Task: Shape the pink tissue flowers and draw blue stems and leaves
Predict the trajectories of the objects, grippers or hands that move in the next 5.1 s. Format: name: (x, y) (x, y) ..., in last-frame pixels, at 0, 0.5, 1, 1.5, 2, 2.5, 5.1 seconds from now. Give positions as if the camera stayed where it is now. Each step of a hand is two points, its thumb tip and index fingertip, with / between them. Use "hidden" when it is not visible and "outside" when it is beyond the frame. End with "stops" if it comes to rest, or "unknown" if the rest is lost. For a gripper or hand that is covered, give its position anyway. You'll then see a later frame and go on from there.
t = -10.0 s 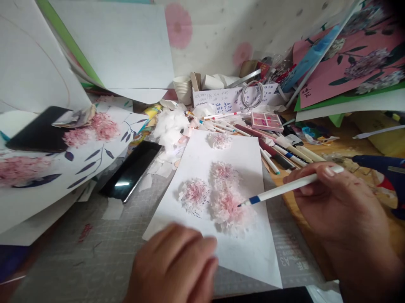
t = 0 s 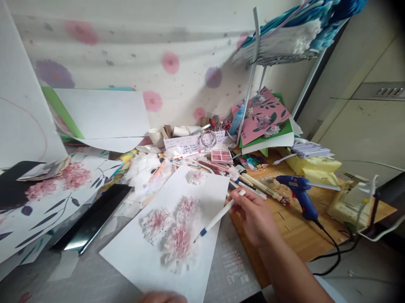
white marker pen with blue band: (219, 216) (216, 216) (219, 217) (223, 213) (214, 226) (219, 210) (220, 223)
right hand: (227, 193)/(229, 203) (226, 194)/(228, 205) (227, 195)/(229, 202) (227, 194)/(230, 202) (224, 199)/(227, 207) (226, 194)/(228, 199) (226, 201)/(228, 210)

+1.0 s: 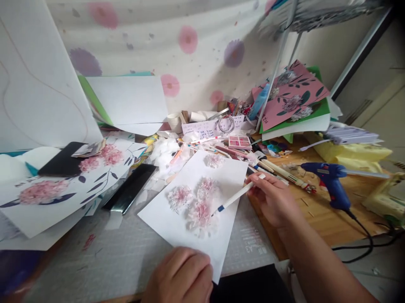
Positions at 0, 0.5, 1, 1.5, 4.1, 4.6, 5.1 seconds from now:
white marker pen with blue band: (238, 195) (242, 192) (233, 202) (239, 189) (239, 200) (234, 204) (223, 204)
right hand: (247, 175)/(248, 183) (247, 174)/(250, 183) (245, 179)/(246, 187) (247, 174)/(248, 180) (246, 180)/(247, 189) (243, 183)/(243, 191) (238, 195)/(234, 197)

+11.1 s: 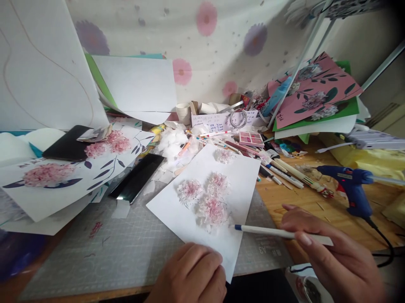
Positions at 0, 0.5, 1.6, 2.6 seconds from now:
white marker pen with blue band: (280, 234) (286, 232) (245, 231) (243, 229)
left hand: (214, 268)/(222, 273) (215, 271)/(222, 279) (215, 269)/(222, 275) (212, 268)/(220, 281)
right hand: (300, 235)/(289, 232) (299, 231)/(288, 227) (259, 236)/(254, 236) (250, 234)/(243, 232)

